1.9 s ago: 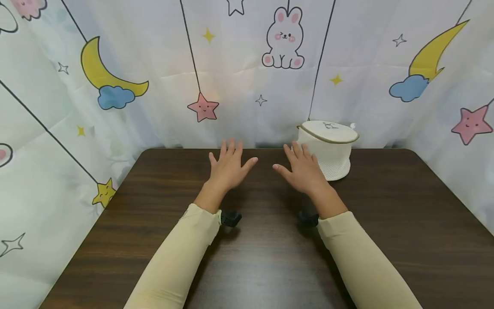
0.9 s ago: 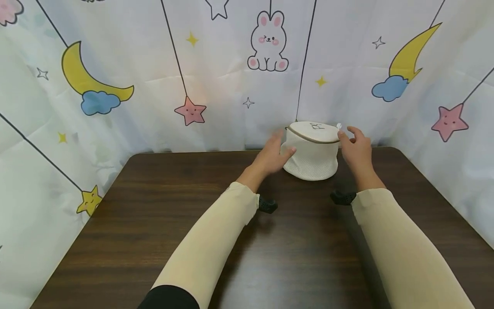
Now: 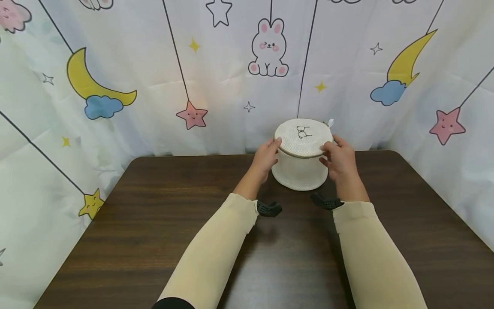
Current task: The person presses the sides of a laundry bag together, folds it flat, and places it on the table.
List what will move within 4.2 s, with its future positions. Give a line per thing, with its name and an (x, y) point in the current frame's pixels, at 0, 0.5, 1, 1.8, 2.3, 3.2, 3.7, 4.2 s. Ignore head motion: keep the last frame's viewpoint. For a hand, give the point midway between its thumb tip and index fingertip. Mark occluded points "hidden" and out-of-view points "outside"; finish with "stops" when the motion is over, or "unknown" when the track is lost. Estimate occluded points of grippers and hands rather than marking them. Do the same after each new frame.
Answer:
white round mesh laundry bag: (302, 154) (269, 152) (249, 154) (250, 164) (251, 167) stops
left hand: (279, 137) (251, 138) (232, 143) (230, 147) (231, 154) (229, 158) (234, 162) (234, 162)
right hand: (328, 139) (298, 140) (279, 146) (275, 152) (276, 154) (274, 157) (274, 158) (276, 160)

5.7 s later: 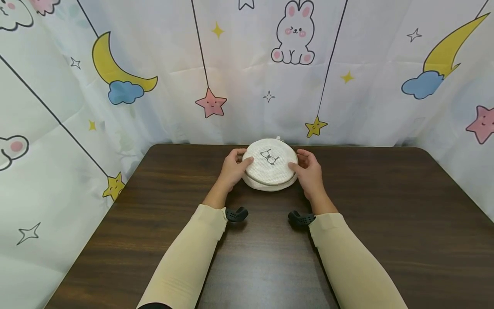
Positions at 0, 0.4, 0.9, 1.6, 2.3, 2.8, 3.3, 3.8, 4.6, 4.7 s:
left hand: (252, 154) (253, 153) (256, 155) (261, 161) (260, 160) (262, 163) (257, 164) (256, 165) (266, 163) (266, 162)
right hand: (295, 157) (295, 157) (293, 158) (290, 162) (282, 166) (286, 164) (294, 165) (295, 161) (290, 164) (289, 164)

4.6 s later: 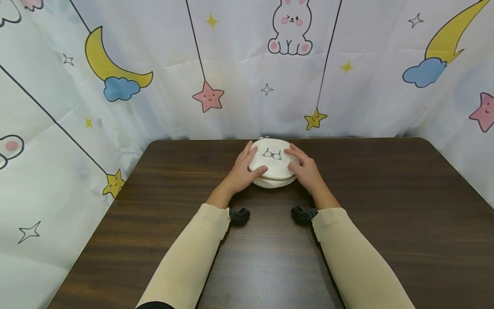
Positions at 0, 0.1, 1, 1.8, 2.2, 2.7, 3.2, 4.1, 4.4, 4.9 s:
left hand: (265, 156) (265, 156) (266, 165) (267, 165) (271, 171) (269, 171) (261, 167) stops
right hand: (289, 158) (288, 157) (279, 165) (280, 166) (276, 172) (277, 172) (287, 166) (290, 163) (287, 168) (287, 166)

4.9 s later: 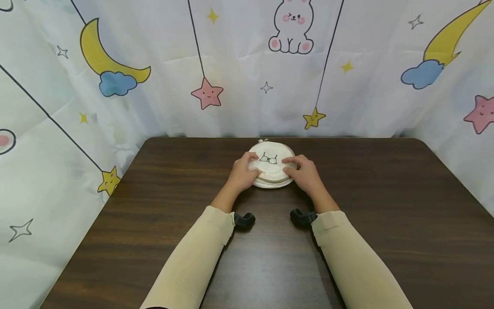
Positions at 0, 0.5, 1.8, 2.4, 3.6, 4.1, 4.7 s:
left hand: (260, 165) (253, 159) (263, 162) (274, 166) (275, 168) (269, 159) (264, 157)

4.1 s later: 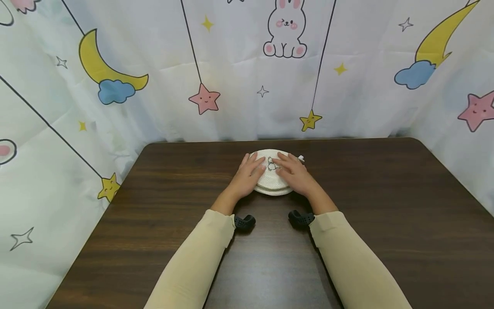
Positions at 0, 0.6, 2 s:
left hand: (267, 162) (262, 160) (255, 161)

